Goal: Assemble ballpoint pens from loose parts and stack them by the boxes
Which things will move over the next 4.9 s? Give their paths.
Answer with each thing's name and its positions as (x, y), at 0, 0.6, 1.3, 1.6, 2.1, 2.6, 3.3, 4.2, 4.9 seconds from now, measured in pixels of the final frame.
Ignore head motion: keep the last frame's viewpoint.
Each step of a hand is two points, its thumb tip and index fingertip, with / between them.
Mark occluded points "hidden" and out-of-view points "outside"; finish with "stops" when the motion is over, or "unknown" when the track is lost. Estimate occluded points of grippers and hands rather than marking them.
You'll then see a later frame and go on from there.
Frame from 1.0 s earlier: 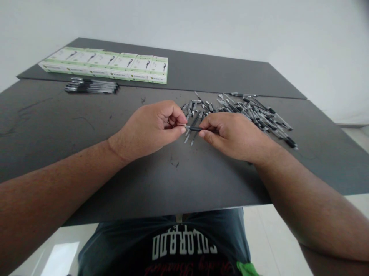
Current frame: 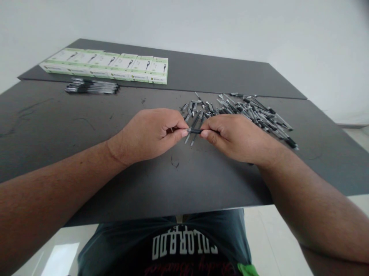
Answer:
left hand: (184, 131)/(183, 135) (183, 132)/(183, 136) (182, 134)/(182, 138) (182, 134)/(181, 137) (182, 135)/(181, 139) (182, 133)/(182, 136) (181, 129)/(184, 124) (182, 132)/(182, 135) (181, 132)/(183, 135)

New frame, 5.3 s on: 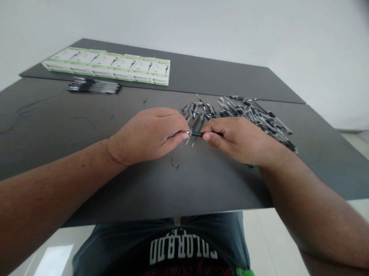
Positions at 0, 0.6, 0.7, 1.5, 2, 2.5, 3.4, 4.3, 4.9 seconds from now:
clear pen with black grip: (198, 134) (208, 118) (207, 119) (204, 125) (205, 125) (204, 124) (201, 130) stops
pen cap with black clip: hidden hidden hidden (166, 122) (174, 108) (178, 112) (183, 125) stops
left hand: (184, 133)/(184, 136) (175, 128)/(182, 124) (176, 130)/(183, 125) (163, 123)/(167, 120) (175, 111)/(177, 111) (182, 119)/(176, 113) (187, 133)/(184, 128) (189, 135)/(185, 132) (188, 134)/(187, 125)
right hand: (202, 137)/(200, 141) (212, 121)/(210, 126) (212, 121)/(210, 126) (209, 128)/(206, 129) (210, 128)/(207, 129) (210, 127)/(206, 129) (207, 132)/(201, 134) stops

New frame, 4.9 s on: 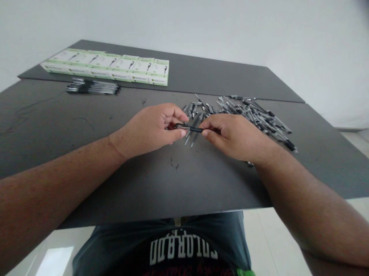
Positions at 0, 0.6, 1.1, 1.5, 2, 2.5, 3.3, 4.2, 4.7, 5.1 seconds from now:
clear pen with black grip: (198, 130) (197, 130) (195, 134) (184, 116) (188, 122) (188, 116) (176, 108) hidden hidden (87, 92)
pen cap with black clip: (181, 126) (180, 126) (178, 132) (161, 113) (166, 120) (166, 115) hidden hidden hidden hidden
left hand: (186, 134)/(185, 125) (182, 131)/(183, 127) (183, 135)/(187, 133) (169, 116)/(175, 115) (177, 124)/(183, 122) (176, 120)/(181, 115) (163, 109)/(169, 108) unknown
right hand: (204, 133)/(197, 134) (207, 133)/(196, 132) (200, 137)/(192, 136) (205, 125)/(200, 113) (208, 126)/(202, 123) (210, 121)/(207, 117) (214, 114)/(208, 105) (209, 120)/(206, 117) (209, 123)/(204, 114) (211, 120)/(205, 114)

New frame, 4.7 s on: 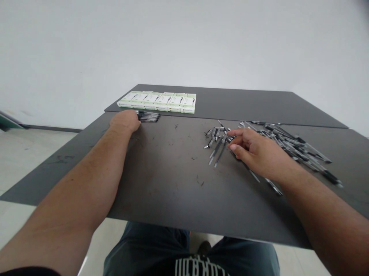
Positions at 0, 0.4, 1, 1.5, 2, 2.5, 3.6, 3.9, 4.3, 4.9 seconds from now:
right hand: (232, 146)/(227, 138) (233, 144)/(228, 137) (246, 142)/(240, 138) (258, 137)/(251, 133) (265, 140)/(258, 134) (263, 148)/(253, 140) (240, 143)/(233, 141) (237, 146)/(231, 143) stops

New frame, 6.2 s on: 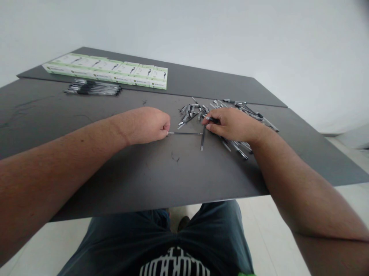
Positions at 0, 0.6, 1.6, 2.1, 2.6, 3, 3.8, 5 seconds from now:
clear pen barrel with black grip: (213, 120) (207, 126) (204, 121) (205, 115) (200, 120) (200, 121) (199, 122) (194, 131)
thin black ink refill: (186, 133) (185, 135) (186, 129) (177, 105) (171, 98) (173, 99) (186, 114) hidden
left hand: (162, 132)/(161, 134) (160, 134)/(159, 136) (182, 132)/(179, 134) (183, 105)/(176, 110) (176, 95)/(168, 93) (178, 96)/(170, 95) (189, 129)/(190, 115) (183, 130)/(181, 132)
right hand: (207, 127)/(203, 126) (202, 133)/(200, 133) (199, 124)/(194, 123) (206, 117)/(192, 119) (201, 124)/(194, 124) (201, 125)/(194, 125) (199, 127)/(191, 123) (196, 133)/(188, 131)

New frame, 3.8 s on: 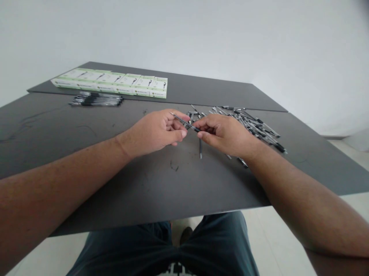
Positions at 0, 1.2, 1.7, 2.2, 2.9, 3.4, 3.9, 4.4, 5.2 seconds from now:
clear pen barrel with black grip: (198, 130) (193, 139) (194, 134) stops
left hand: (188, 137)/(189, 123) (183, 138)/(180, 140) (180, 135)/(178, 137) stops
right hand: (198, 135)/(190, 131) (196, 141)/(188, 139) (200, 136)/(190, 135) (200, 136)/(196, 136) (202, 137)/(199, 136) (201, 134)/(198, 137) stops

